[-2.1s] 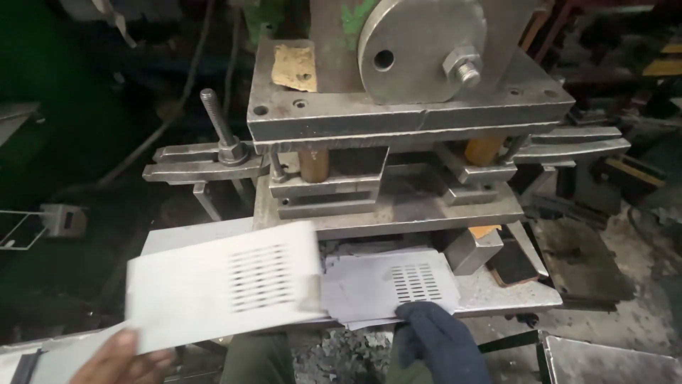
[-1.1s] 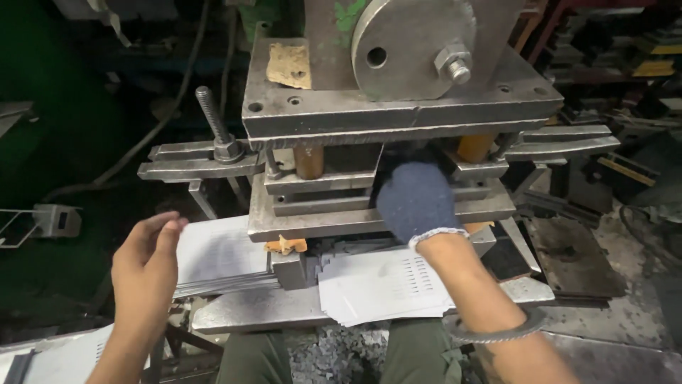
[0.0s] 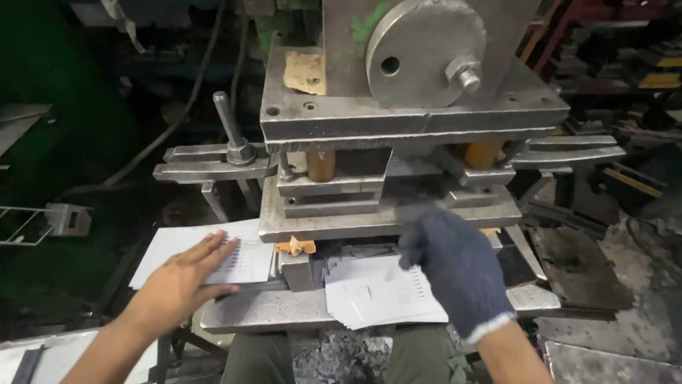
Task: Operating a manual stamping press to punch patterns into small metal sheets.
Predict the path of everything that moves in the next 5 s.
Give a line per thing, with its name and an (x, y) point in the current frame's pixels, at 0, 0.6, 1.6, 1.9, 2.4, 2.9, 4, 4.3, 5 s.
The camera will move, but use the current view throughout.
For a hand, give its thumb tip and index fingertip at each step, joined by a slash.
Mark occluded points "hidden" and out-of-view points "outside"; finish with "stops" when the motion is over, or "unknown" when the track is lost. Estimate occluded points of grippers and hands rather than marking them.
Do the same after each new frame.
slotted metal sheet: (407, 171) (387, 233) (386, 280) stops
slotted metal sheet: (202, 254) (164, 253) (374, 262) (399, 195) (395, 179) hidden hidden (377, 250) (355, 299)
slotted metal sheet: hidden (182, 242) (182, 242) (182, 242) (182, 242) (182, 242) (182, 242) (182, 242) (174, 222)
left hand: (236, 288)/(234, 233) (187, 274)/(199, 247) (278, 312)/(271, 250) (265, 266)/(232, 213) (280, 288)/(236, 220) (278, 288)/(236, 218) (274, 277)/(233, 213) (256, 286)/(233, 219) (187, 250)/(196, 214)
right hand: (412, 221)/(399, 207) (414, 281)/(404, 264) (428, 346)/(433, 331) (457, 215)/(452, 213) (400, 193)/(399, 207) (406, 186)/(415, 193) (394, 182)/(409, 185) (420, 305)/(420, 289) (400, 306)/(400, 301)

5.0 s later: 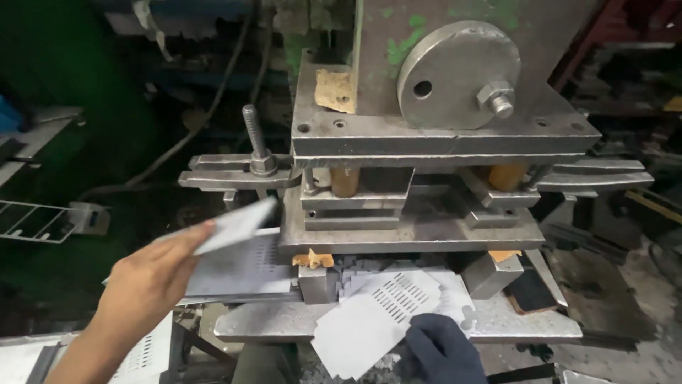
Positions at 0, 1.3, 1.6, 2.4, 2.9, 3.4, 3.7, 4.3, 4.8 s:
slotted metal sheet: (376, 322) (374, 316) (411, 302) (401, 299) (419, 304) stops
slotted metal sheet: (202, 237) (213, 261) (205, 265) (175, 272) (322, 266) hidden hidden hidden (423, 187)
left hand: (205, 259)/(216, 223) (208, 285)/(167, 261) (145, 283)/(149, 303) (90, 305)/(94, 317) (218, 295)/(233, 299) (312, 233)/(335, 235) (233, 233)/(232, 227) (273, 295)/(229, 237) (272, 290)/(230, 235)
right hand: (415, 326)/(415, 321) (382, 365)/(363, 310) (401, 342)/(390, 305) (372, 352)/(380, 320) (374, 350)/(372, 331) (404, 213)/(411, 213) (425, 202)/(431, 209) (413, 211)/(418, 214) (429, 202)/(433, 209)

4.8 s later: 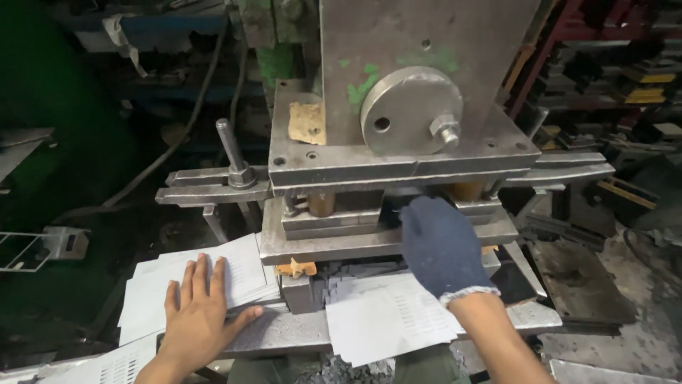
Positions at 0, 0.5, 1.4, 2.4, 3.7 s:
slotted metal sheet: (396, 203) (399, 245) (391, 298) stops
slotted metal sheet: (194, 284) (194, 284) (341, 344) (360, 220) hidden
left hand: (260, 310)/(215, 257) (244, 311)/(216, 257) (332, 368)/(328, 326) (264, 322)/(219, 260) (262, 323)/(215, 262)
right hand: (409, 213)/(413, 220) (426, 286)/(420, 274) (403, 363)/(402, 347) (395, 230)/(400, 232) (413, 210)/(418, 213)

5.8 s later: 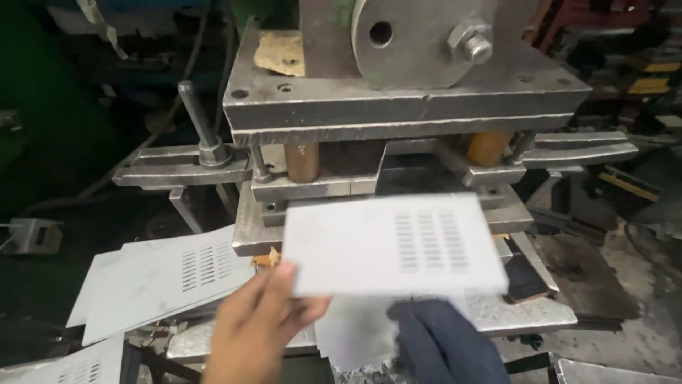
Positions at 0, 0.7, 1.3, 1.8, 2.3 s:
slotted metal sheet: (392, 245) (409, 162) (405, 217) (401, 267) hidden
slotted metal sheet: (165, 283) (165, 283) (161, 287) (88, 312) (394, 240)
left hand: (277, 267)/(298, 272) (125, 310)/(138, 307) (71, 327)/(82, 348) (26, 334)/(37, 343) (290, 263)/(312, 270)

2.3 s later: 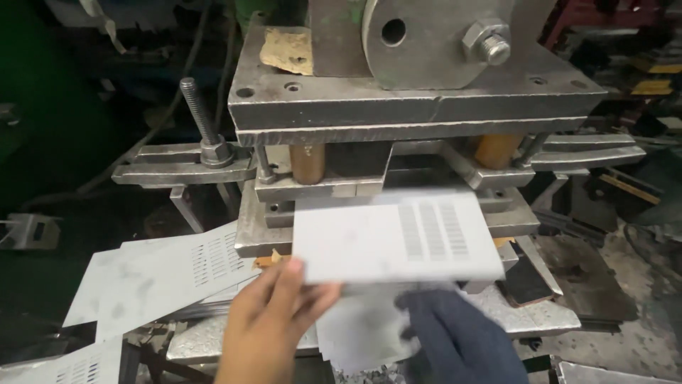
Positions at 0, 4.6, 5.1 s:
slotted metal sheet: (394, 238) (414, 177) (414, 177)

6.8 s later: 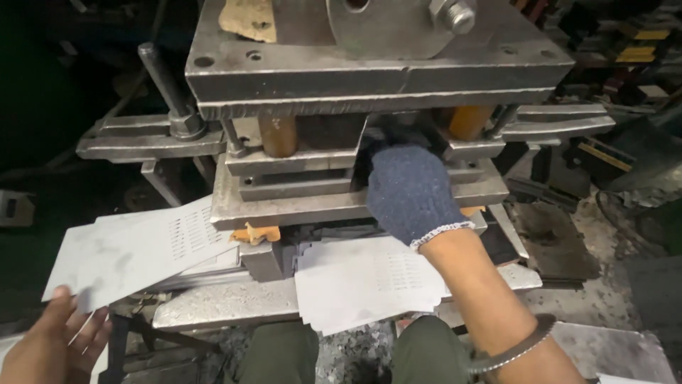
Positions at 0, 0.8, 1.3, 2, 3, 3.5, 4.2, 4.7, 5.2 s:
slotted metal sheet: (394, 133) (403, 218) (408, 273) (375, 280) (375, 280) (375, 280) (375, 280) hidden hidden
slotted metal sheet: (141, 256) (147, 257) (269, 254) (413, 173) (400, 134) (397, 132) (401, 140) (374, 278) (346, 318)
slotted metal sheet: hidden hidden (124, 250) (124, 250) (124, 250) (124, 250) (124, 250) (114, 270) (335, 251)
left hand: (52, 294)/(68, 307) (66, 308)/(70, 317) (175, 328)/(195, 320) (248, 203)/(275, 206) (218, 224)/(197, 197) (215, 224)/(195, 198) (214, 240)/(187, 201) (102, 310)/(118, 246) (267, 294)/(306, 238)
right hand: (380, 179)/(385, 181) (385, 165)/(401, 174) (413, 303)/(401, 303) (385, 206)/(378, 189) (400, 157)/(407, 166) (390, 162)/(398, 172) (390, 181)/(385, 184) (392, 292)/(383, 301) (405, 359)/(401, 344)

